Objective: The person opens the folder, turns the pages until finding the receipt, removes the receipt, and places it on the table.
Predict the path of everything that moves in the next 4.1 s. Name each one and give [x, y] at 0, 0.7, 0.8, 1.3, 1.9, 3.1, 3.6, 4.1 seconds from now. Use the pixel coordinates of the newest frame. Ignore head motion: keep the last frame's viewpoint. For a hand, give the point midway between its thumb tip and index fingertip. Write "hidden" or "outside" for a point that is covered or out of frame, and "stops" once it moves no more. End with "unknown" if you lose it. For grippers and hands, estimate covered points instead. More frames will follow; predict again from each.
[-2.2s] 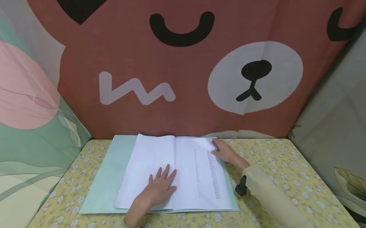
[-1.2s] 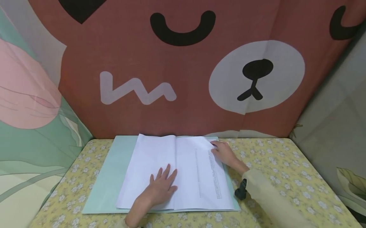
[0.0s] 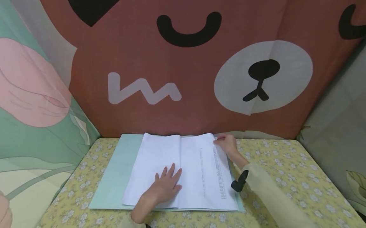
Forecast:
white printed page: [205, 172] [205, 171] [205, 170] [203, 167] [195, 165] [168, 168] [158, 171] [158, 172]
left hand: [183, 178] [181, 177] [179, 176] [172, 167] [160, 160] [158, 164] [139, 173] [137, 176]
right hand: [218, 140] [218, 135] [216, 135] [210, 131] [203, 126] [180, 128] [200, 134] [211, 141]

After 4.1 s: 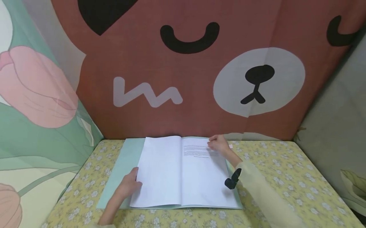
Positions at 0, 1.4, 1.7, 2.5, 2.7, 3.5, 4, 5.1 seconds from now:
white printed page: [160, 172] [160, 161] stops
white printed page: [206, 172] [207, 170] [207, 169] [206, 168] [206, 167] [205, 164] [204, 162] [192, 160]
left hand: [140, 176] [141, 176] [141, 176] [141, 176] [141, 176] [172, 178] [169, 175] [174, 165]
right hand: [210, 142] [216, 148] [216, 148] [217, 140] [221, 140] [220, 136] [217, 133] [199, 129]

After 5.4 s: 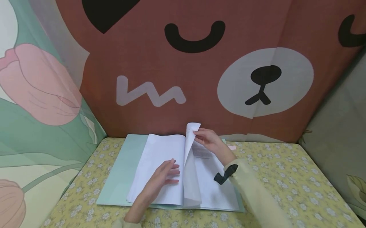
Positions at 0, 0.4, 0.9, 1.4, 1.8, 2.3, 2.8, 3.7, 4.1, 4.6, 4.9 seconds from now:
white printed page: [191, 165] [186, 167] [177, 167] [165, 169] [165, 168] [164, 168] [165, 168] [161, 171] stops
left hand: [177, 161] [179, 162] [167, 166] [148, 171] [144, 172] [145, 171] [144, 172] [144, 171] [152, 176] [160, 180] [162, 182]
right hand: [195, 131] [190, 132] [191, 135] [211, 139] [217, 140] [217, 141] [216, 142] [218, 143] stops

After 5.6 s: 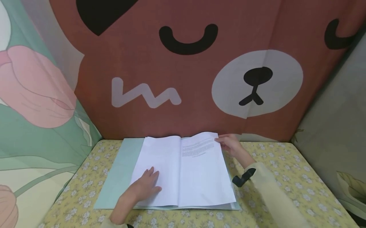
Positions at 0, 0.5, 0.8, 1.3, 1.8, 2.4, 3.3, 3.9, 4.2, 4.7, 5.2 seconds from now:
white printed page: [204, 170] [201, 167] [198, 167] [192, 166] [184, 167] [173, 168] [163, 166] [159, 168] stops
left hand: [161, 181] [164, 174] [166, 169] [168, 159] [177, 160] [165, 164] [150, 163] [142, 163] [140, 163] [145, 170] [156, 173]
right hand: [217, 138] [211, 136] [207, 134] [197, 133] [187, 133] [182, 135] [195, 135] [202, 136] [205, 137] [210, 139] [212, 143]

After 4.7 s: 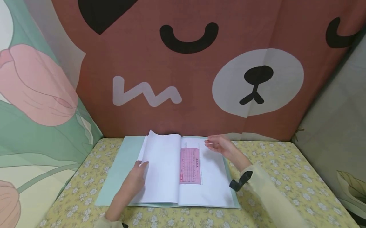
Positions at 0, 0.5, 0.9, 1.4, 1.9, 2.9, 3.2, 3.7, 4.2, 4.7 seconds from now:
pink receipt: [190, 166] [190, 166] [190, 166] [190, 166] [190, 166] [187, 165] [192, 164] [211, 157] [229, 155] hidden
left hand: [146, 169] [156, 171] [163, 176] [162, 178] [162, 179] [162, 183] unknown
right hand: [210, 138] [212, 142] [215, 147] [211, 155] [203, 156] [194, 157] [200, 156] [217, 148] [236, 147] unknown

